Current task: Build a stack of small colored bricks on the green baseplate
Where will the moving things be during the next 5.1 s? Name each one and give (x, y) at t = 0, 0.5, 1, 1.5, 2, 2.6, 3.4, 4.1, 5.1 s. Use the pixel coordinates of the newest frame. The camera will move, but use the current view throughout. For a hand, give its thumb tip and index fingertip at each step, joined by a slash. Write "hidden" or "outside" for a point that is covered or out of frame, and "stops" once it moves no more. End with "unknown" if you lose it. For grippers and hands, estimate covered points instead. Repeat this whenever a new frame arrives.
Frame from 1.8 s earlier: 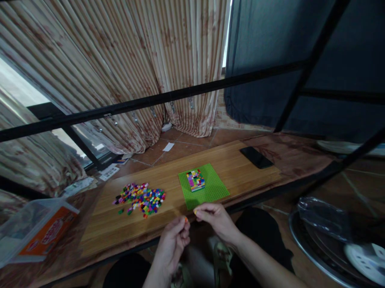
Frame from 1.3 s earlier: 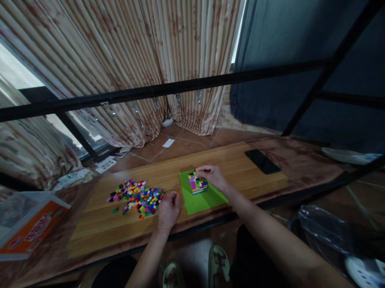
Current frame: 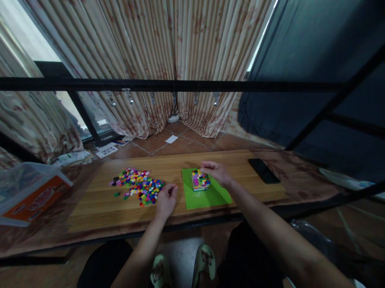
small orange brick: hidden (196, 191) (207, 176) (202, 170) (201, 170) hidden hidden hidden hidden
small lavender brick: hidden hidden hidden hidden hidden hidden hidden (149, 191) (192, 172)
left hand: (176, 188)/(178, 190) (197, 190)/(199, 193) (189, 191)/(191, 189) (181, 196)/(184, 195) (181, 196)/(184, 196) (165, 206)/(167, 202) (149, 206)/(146, 200) stops
right hand: (201, 169)/(201, 165) (198, 194)/(196, 191) (209, 177)/(206, 178) (201, 170)/(199, 171) (200, 170)/(198, 173) (200, 182)/(196, 180) (159, 201)/(159, 188) (149, 192)/(148, 192) (194, 171)/(191, 174)

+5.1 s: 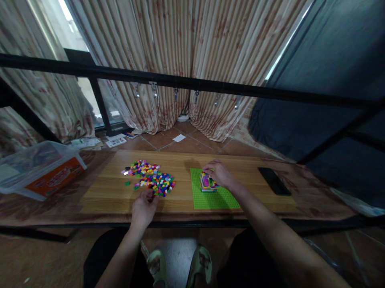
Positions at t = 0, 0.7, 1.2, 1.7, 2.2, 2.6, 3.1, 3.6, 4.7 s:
small magenta brick: hidden hidden hidden hidden hidden hidden hidden (167, 195) (223, 196)
left hand: (157, 195)/(154, 193) (157, 195)/(154, 193) (157, 195)/(154, 193) (156, 196)/(154, 193) (158, 198)/(155, 192) (157, 199)/(155, 192) (157, 199)/(156, 193) (157, 197)/(156, 192) (208, 195)/(204, 195)
right hand: (205, 170)/(202, 173) (207, 171)/(204, 174) (208, 172)/(205, 174) (208, 172)/(205, 168) (177, 202)/(173, 202) (164, 197)/(160, 195) (162, 194)/(159, 195) (170, 196)/(164, 195) (226, 198)/(224, 196)

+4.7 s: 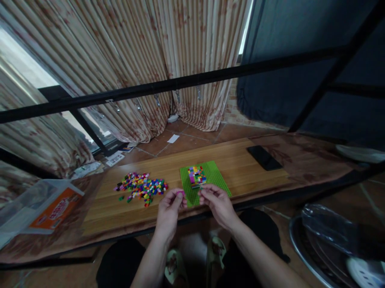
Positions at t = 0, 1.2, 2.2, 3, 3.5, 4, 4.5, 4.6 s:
small magenta brick: (200, 190) (226, 176) (226, 175) (211, 167) (199, 166) hidden hidden hidden
small pink brick: (180, 194) (188, 168) (190, 169) hidden hidden hidden hidden hidden
left hand: (184, 194)/(183, 193) (185, 168)/(189, 170) (188, 168)/(191, 171) (185, 171)/(189, 167) (188, 171)/(193, 169) stops
right hand: (202, 191)/(202, 190) (227, 177)/(227, 178) (227, 177)/(227, 177) (211, 168)/(210, 169) (198, 166)/(199, 166) stops

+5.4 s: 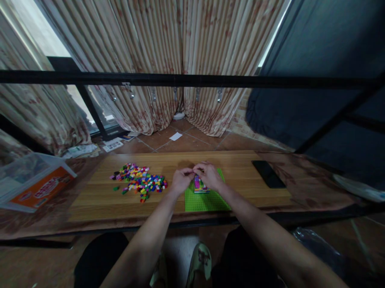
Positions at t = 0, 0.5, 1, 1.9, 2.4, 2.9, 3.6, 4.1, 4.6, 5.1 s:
small red brick: hidden hidden hidden hidden hidden hidden (165, 186) (168, 190) (194, 191) (209, 171)
left hand: (194, 175)/(198, 175) (195, 174)/(197, 172) (193, 176)/(196, 173) (194, 176)/(197, 174) (192, 177)/(196, 176) (175, 190)/(176, 187) (145, 199)/(144, 196) stops
right hand: (195, 171)/(192, 173) (211, 167)/(210, 167) (206, 171)/(205, 170) (206, 172)/(206, 170) (204, 173)/(205, 172) (221, 169)/(219, 169) (168, 189)/(164, 188) (171, 193)/(166, 192) (197, 194)/(195, 191) (211, 173)/(208, 171)

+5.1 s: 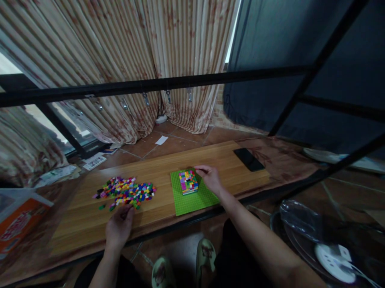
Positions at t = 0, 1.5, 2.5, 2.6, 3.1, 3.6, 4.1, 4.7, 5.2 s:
small blue brick: hidden hidden hidden hidden hidden hidden (144, 203) (158, 201) (195, 176)
right hand: (196, 170)/(193, 169) (191, 172)/(190, 168) (197, 166)/(197, 162) (199, 166)/(199, 164) (156, 208)/(151, 206) (144, 203)/(142, 202) (143, 206)/(143, 202) (158, 205)/(156, 199) (197, 177)/(196, 175)

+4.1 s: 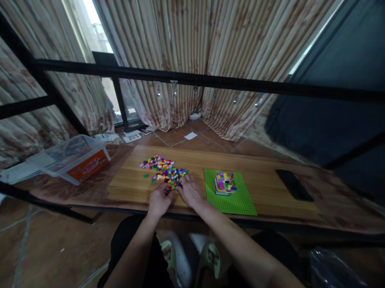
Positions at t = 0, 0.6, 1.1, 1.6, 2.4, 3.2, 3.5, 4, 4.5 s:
small blue brick: (180, 185) (199, 188) (238, 178) (232, 175) (230, 173) (230, 173) (231, 174) hidden hidden
right hand: (178, 187)/(179, 184) (197, 191)/(196, 186) (241, 180)/(238, 178) (234, 176)/(230, 175) (231, 172)/(229, 170) (230, 172)/(227, 172) (235, 172)/(231, 172) (223, 185)/(218, 183) (189, 186)/(183, 183)

